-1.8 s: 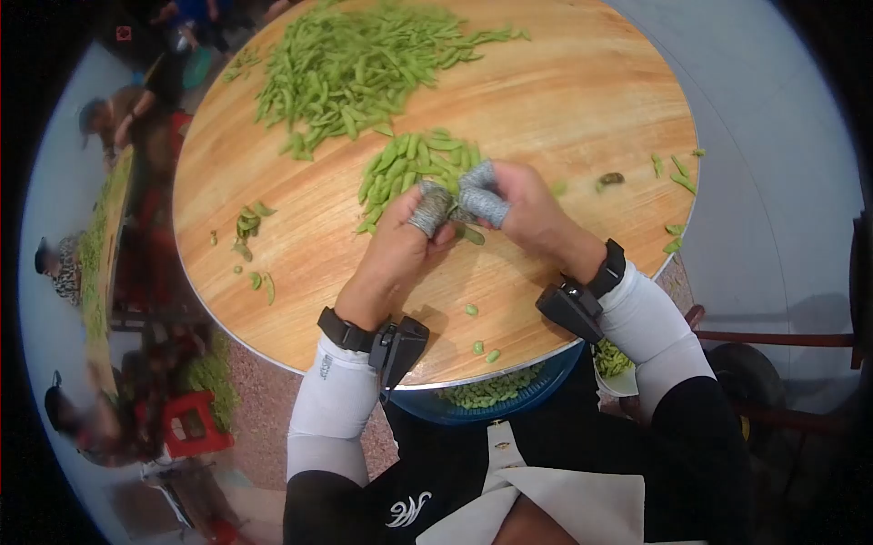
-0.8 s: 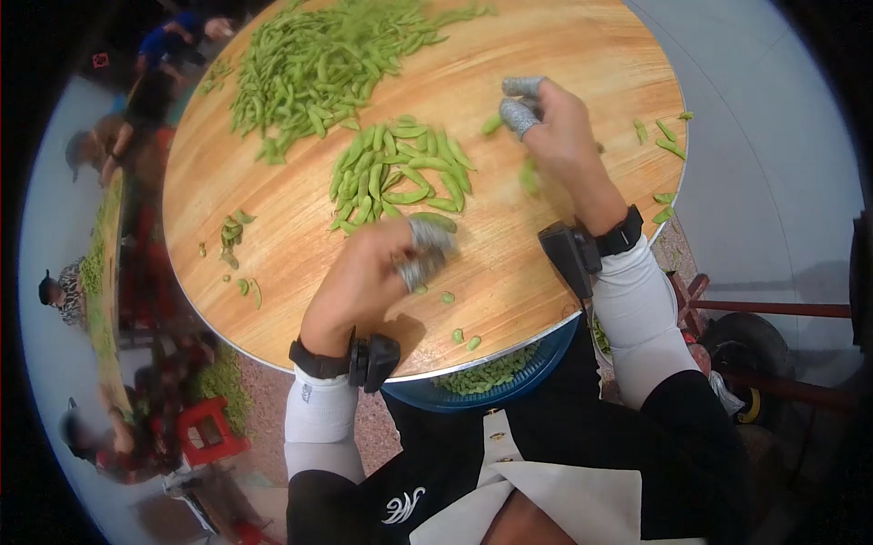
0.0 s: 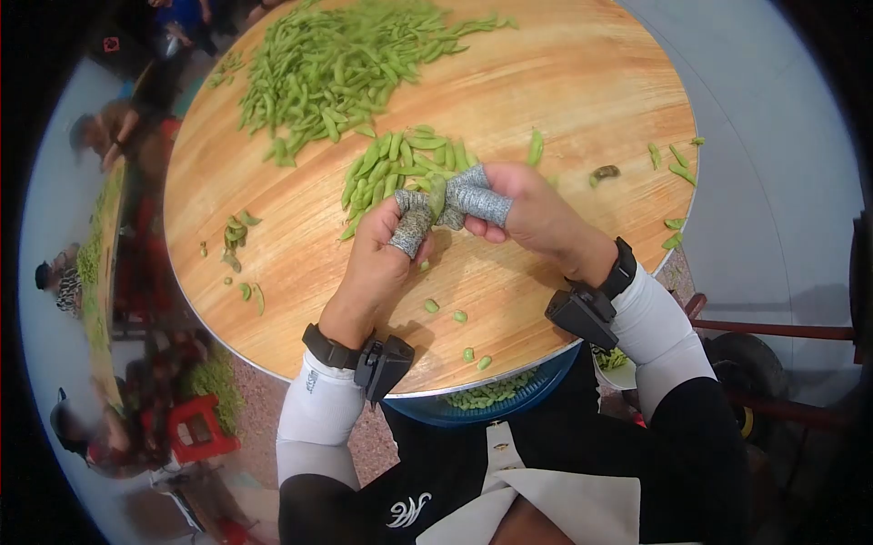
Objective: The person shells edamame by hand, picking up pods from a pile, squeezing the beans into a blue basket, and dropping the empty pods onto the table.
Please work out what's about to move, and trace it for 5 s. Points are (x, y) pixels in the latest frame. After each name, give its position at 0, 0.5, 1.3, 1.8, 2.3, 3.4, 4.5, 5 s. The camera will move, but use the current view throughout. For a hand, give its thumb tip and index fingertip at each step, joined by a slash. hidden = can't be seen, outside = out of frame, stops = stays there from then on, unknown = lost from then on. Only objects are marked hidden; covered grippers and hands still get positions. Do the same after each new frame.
blemished edamame pod: (436, 196) (440, 201) (430, 208) (426, 218) (422, 213) (429, 225) (608, 164) (606, 157)
left hand: (430, 211)/(437, 214) (430, 223)/(437, 216) (445, 211)/(440, 203) (409, 207)/(419, 217) (416, 227)/(430, 206) (414, 212)/(425, 205) (484, 369)/(494, 352) (449, 214)/(441, 209)
right hand: (457, 196)/(453, 209) (454, 201)/(453, 211) (448, 200)/(447, 207) (446, 212)/(444, 217) (443, 219)/(443, 214) (449, 220)/(452, 218) (637, 164)/(635, 152) (525, 147)/(519, 138)

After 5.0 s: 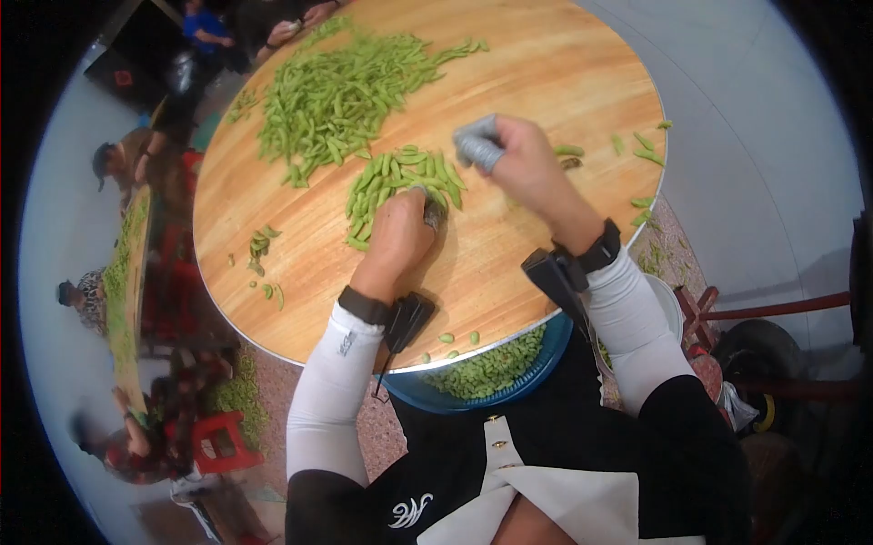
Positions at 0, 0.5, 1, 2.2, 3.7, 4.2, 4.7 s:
short edamame pod: hidden (405, 224) (421, 202) (425, 204) hidden (502, 117) (502, 117)
left hand: (427, 212)/(420, 209) (406, 242)/(402, 236) (412, 214)/(403, 196) (420, 228)/(406, 208) (431, 228)/(439, 209) (414, 204)/(412, 196) (414, 217)/(413, 211)
right hand: (466, 148)/(463, 142) (432, 201)/(425, 187) (427, 191)/(417, 192) (422, 201)/(422, 209) (494, 131)/(496, 126) (443, 177)/(435, 176) (429, 190)/(426, 196)

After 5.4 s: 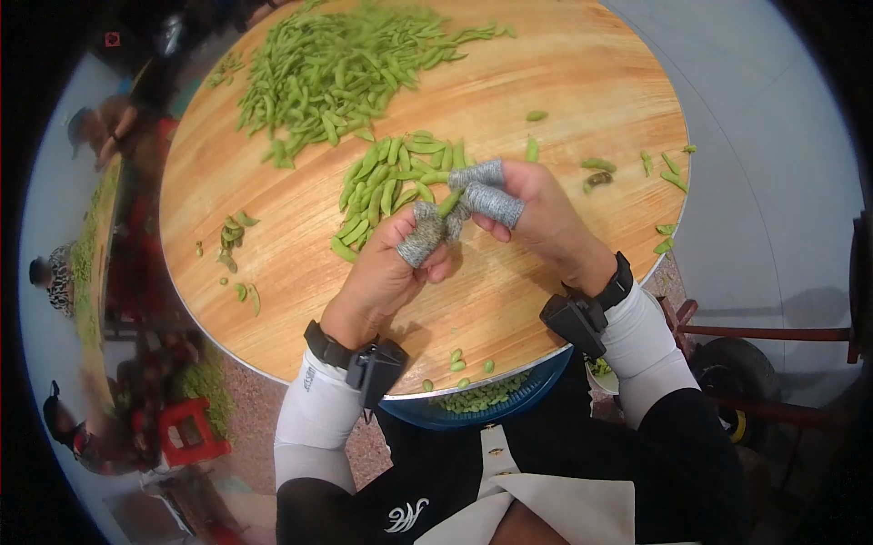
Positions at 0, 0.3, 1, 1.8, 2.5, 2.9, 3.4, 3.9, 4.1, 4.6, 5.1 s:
green edamame pod: (449, 203) (445, 202) (449, 203) (437, 217) (441, 213) (450, 219) (442, 225) (446, 214) (442, 228) (447, 215) (550, 125)
left hand: (440, 228)/(445, 233) (444, 226)/(439, 214) (455, 234)/(434, 226) (428, 213)/(432, 214) (438, 226)/(446, 224) (441, 238)/(447, 230) (428, 229)/(442, 222) (430, 219)/(432, 203) (439, 224)/(441, 210) (433, 217)/(437, 201) (456, 300)/(468, 277)
right hand: (469, 193)/(461, 196) (472, 194)/(467, 206) (469, 195)/(465, 200) (460, 210)/(458, 214) (462, 223)/(460, 218) (461, 212)/(457, 212) (452, 221)/(448, 223) (457, 210)/(454, 213) (452, 225)/(454, 220) (452, 211)/(450, 215) (574, 120)/(571, 108)

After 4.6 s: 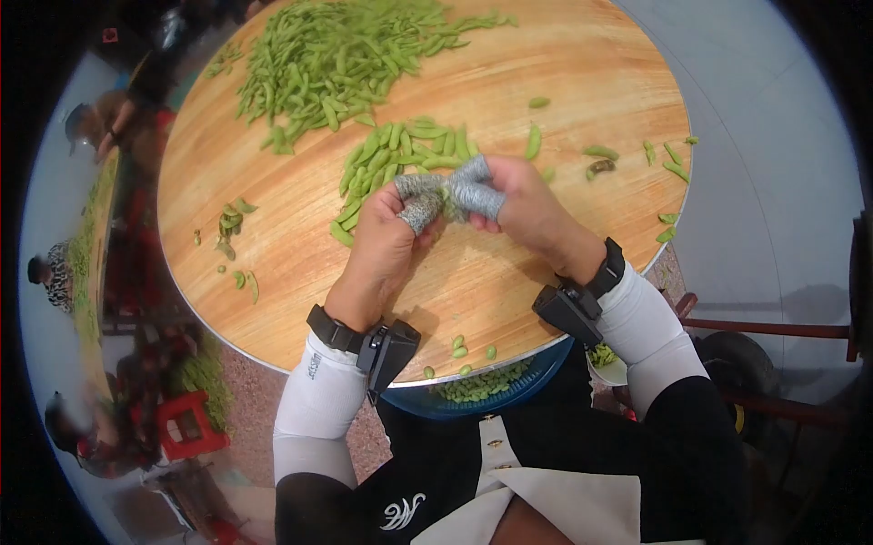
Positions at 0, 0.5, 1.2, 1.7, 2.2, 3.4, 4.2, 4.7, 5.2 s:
green edamame pod: (449, 200) (551, 112) (560, 114) stops
small edamame pod: hidden hidden (450, 169) (502, 112) (616, 89) stops
green edamame pod: hidden hidden hidden hidden hidden (456, 177) (445, 182) (448, 194) (523, 113)
left hand: (436, 199)/(440, 184) (459, 284)/(471, 261) (465, 179)/(469, 161) (452, 162)/(450, 135) (476, 150)/(484, 135) (465, 210)/(447, 179) (421, 164)/(446, 191) (445, 188)/(448, 194) (485, 264)/(494, 243)
right hand: (455, 192)/(453, 197) (578, 105)/(574, 93) (541, 112)/(532, 109) (534, 125)/(519, 118) (558, 107)/(543, 99) (475, 167)/(473, 172) (473, 178)/(468, 182) (470, 201)/(470, 197) (543, 123)/(537, 119)

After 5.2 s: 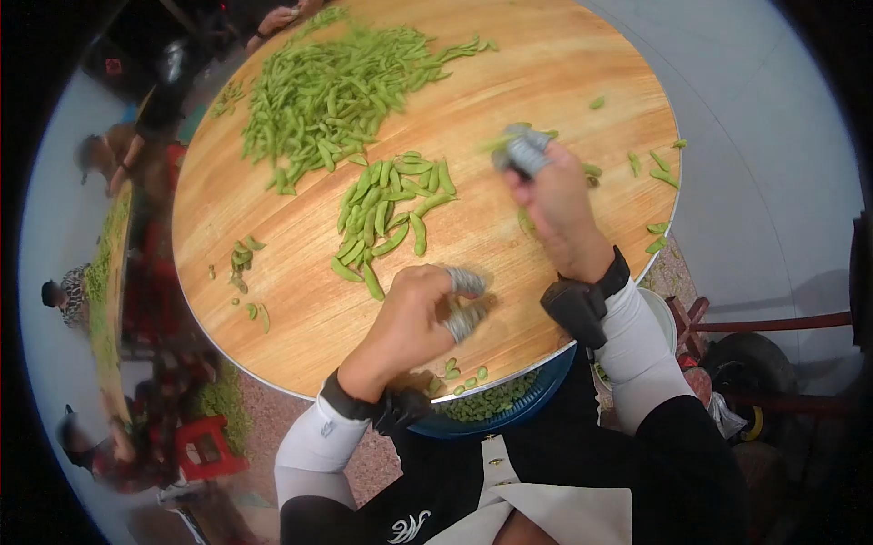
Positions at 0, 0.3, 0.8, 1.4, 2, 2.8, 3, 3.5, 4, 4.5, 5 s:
green edamame pod: (432, 203) (438, 201) (427, 210) (429, 209) (434, 214) (428, 213) (427, 214) (430, 215) (419, 229) (422, 224) (423, 231)
left hand: (464, 292)/(471, 272) (428, 212)/(428, 201) (420, 222)/(412, 203) (427, 234)/(423, 228) (434, 247)/(419, 234) (408, 217)/(422, 238) (405, 214)/(422, 235) (411, 214)/(422, 231) (417, 234)/(425, 234) (430, 236)/(423, 218) (417, 227)/(421, 218)
right hand: (512, 152)/(505, 150) (525, 144)/(519, 139) (450, 210)/(435, 193) (449, 199)/(440, 204) (452, 204)/(449, 214) (449, 211)/(442, 214) (444, 217)/(440, 219) (442, 218)/(442, 226) (437, 229)/(436, 234) (443, 224)/(442, 230) (441, 232)/(437, 232)

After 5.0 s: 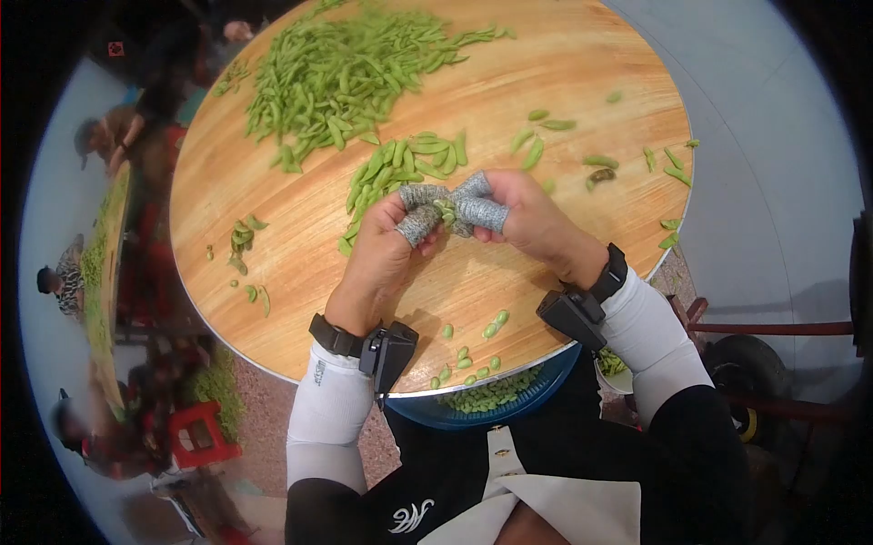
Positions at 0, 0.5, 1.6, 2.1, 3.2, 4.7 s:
green edamame pod: (445, 211) (440, 227) (444, 221) (447, 218) (506, 138) hidden
left hand: (436, 207)/(441, 198) (432, 204)/(430, 203) (433, 213)/(437, 203) (438, 221)/(436, 214) (412, 326)/(413, 300) (417, 343)/(408, 335)
right hand: (462, 214)/(458, 213) (456, 227)/(451, 224) (461, 204)/(450, 211) (460, 212)/(451, 212) (532, 124)/(531, 116) (514, 136)/(515, 118)

